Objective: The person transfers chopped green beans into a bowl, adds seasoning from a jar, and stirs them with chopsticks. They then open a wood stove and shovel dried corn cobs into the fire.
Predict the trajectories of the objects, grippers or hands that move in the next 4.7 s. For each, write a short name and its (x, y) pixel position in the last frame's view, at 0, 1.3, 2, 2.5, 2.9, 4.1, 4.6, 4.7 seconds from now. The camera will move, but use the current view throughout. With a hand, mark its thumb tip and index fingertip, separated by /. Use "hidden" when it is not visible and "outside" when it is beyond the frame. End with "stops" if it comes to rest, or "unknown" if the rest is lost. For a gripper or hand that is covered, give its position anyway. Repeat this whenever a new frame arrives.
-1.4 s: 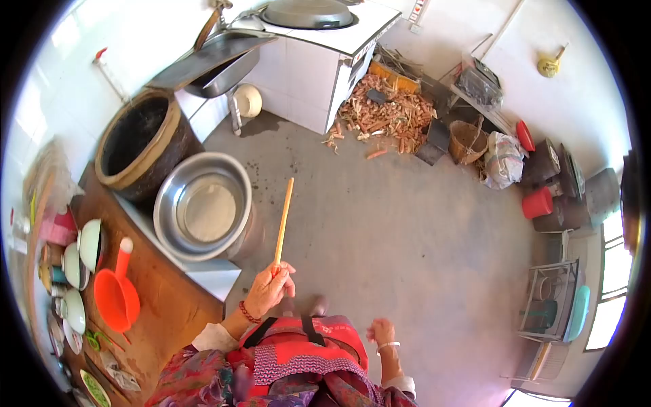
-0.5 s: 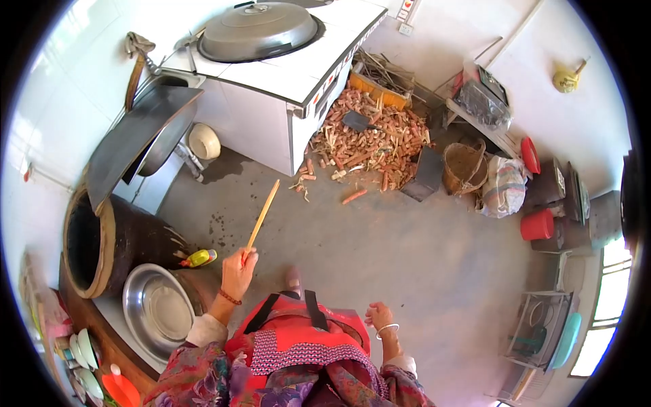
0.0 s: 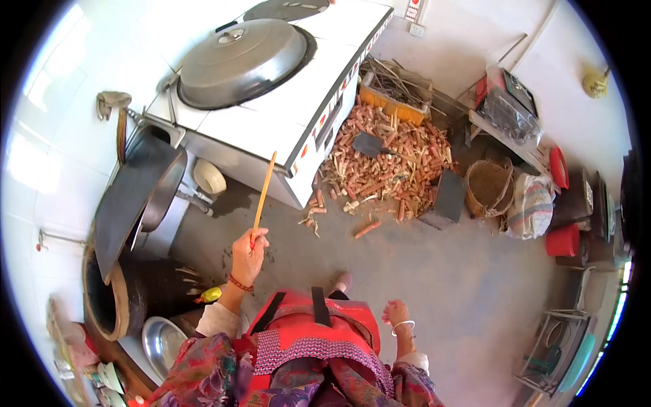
pair of wooden chopsticks with red ends: (263, 198) (340, 35) (339, 40) (345, 46) (350, 54) hidden hidden hidden
black metal stove door: (327, 126) (327, 126) (321, 122) (316, 156) stops
small metal shovel with wooden handle: (381, 150) (381, 150) (381, 150) (381, 150) (374, 154) (402, 195) (406, 187) (407, 185)
left hand: (259, 236)/(264, 233) (346, 52)/(345, 51) (342, 53)/(341, 52) (342, 51)/(340, 52) (348, 56)/(345, 57) (349, 71)/(343, 54) unknown
right hand: (388, 306)/(387, 302) (368, 136)/(367, 136) (347, 93)/(348, 94) (405, 162)/(409, 155) (390, 176)/(391, 174) (394, 219)/(396, 222) unknown

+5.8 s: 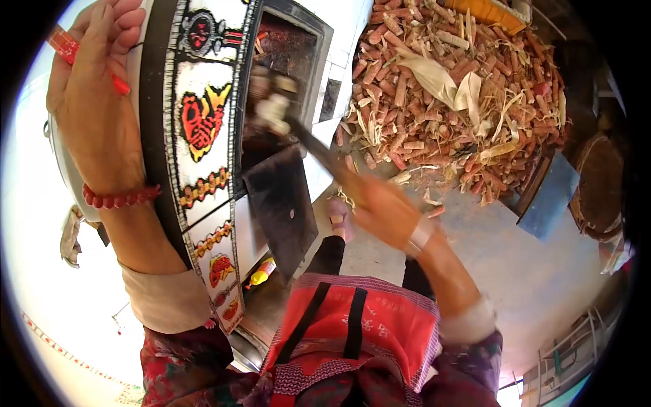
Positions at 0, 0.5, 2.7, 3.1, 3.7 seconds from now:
pair of wooden chopsticks with red ends: (61, 41) (67, 44) hidden hidden (67, 68)
small metal shovel with wooden handle: (300, 130) (319, 96) hidden hidden (403, 178)
right hand: (363, 214)/(356, 184) (382, 173)/(393, 170) unknown

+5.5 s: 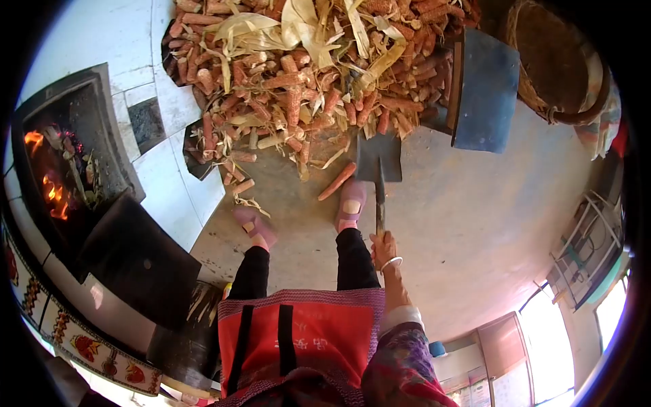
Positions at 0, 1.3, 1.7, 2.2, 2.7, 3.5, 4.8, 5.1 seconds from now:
small metal shovel with wooden handle: (379, 179) (388, 107) (251, 145) (60, 217) (61, 220) (377, 172) hidden (320, 116)
scoop of dried corn cobs and husks: hidden (389, 58) (209, 92) hidden hidden hidden hidden hidden
right hand: (371, 234)/(377, 240) (377, 191)/(390, 194) (315, 271)/(331, 256) (80, 246)/(82, 225) (100, 264)/(96, 242) (365, 228)/(371, 231) unknown

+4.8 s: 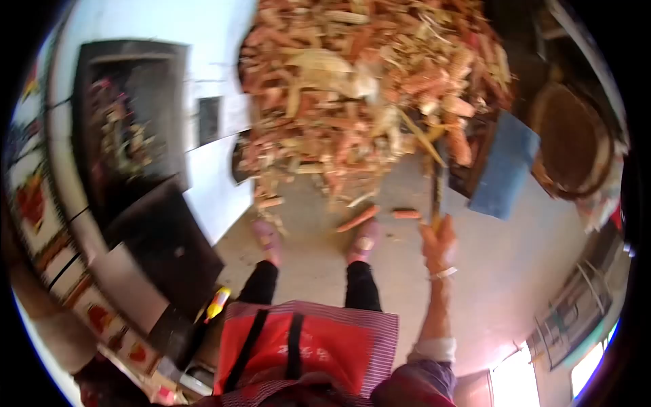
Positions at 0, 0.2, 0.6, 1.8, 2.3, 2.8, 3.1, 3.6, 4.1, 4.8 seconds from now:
black metal stove door: (168, 247) (168, 247) (168, 247) (168, 247) (167, 247) (177, 249) (184, 202) (140, 122) stops
small metal shovel with wooden handle: hidden (397, 167) (150, 165) (288, 274) (233, 308) (259, 286) (260, 258) (215, 205) (297, 144) (331, 67)
scoop of dried corn cobs and husks: hidden (342, 100) (103, 142) hidden hidden hidden hidden hidden hidden hidden

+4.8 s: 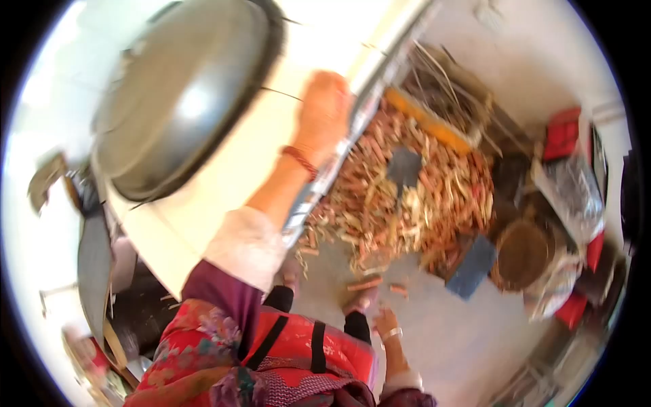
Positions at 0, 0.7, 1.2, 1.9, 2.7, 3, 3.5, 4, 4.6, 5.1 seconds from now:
pair of wooden chopsticks with red ends: (297, 168) (264, 243) (260, 229) (241, 199) (384, 377) (455, 390) (499, 391) (527, 369) (554, 369) (559, 366)
left hand: (348, 90)/(342, 90) (232, 276)/(227, 262) (230, 266)/(229, 252) (232, 247)/(231, 236) (372, 389)/(370, 386) (424, 406)/(421, 405) (484, 400)/(480, 400) (511, 381)/(509, 381) (543, 377)/(543, 377) (549, 375)/(549, 374)
right hand: (375, 315)/(377, 309) (399, 323)/(393, 319) (418, 327)/(412, 323) outside/(358, 402) outside outside outside outside outside outside

